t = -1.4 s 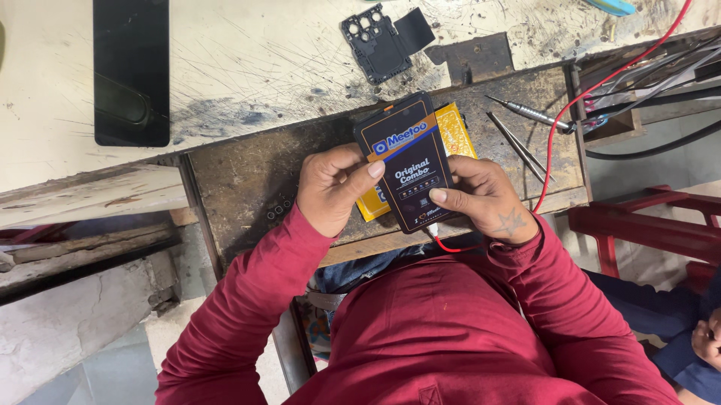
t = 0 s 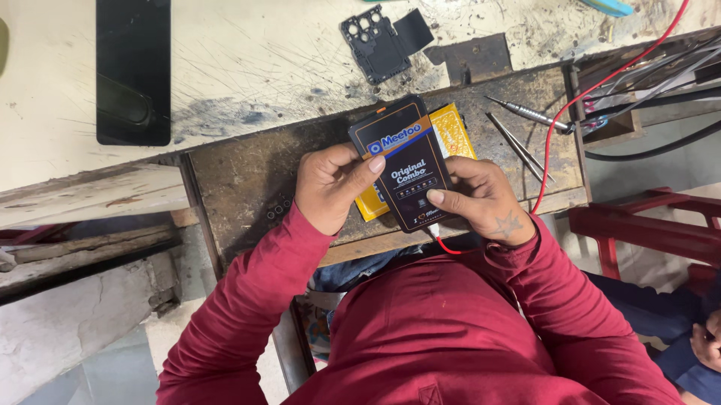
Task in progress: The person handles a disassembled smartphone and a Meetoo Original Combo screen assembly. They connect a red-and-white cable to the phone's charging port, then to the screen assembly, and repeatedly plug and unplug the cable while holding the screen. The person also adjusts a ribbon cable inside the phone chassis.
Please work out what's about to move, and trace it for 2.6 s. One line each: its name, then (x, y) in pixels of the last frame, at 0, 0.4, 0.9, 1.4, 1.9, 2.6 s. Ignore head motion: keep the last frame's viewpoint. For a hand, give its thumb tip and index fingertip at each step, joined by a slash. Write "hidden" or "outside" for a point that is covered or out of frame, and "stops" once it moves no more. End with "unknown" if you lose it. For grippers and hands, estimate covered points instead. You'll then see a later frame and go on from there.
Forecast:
right hand: (433, 196)/(424, 183) (435, 196)/(427, 185) (437, 197)/(429, 184) (438, 196)/(430, 185) (440, 196)/(433, 185) (446, 197)/(439, 183)

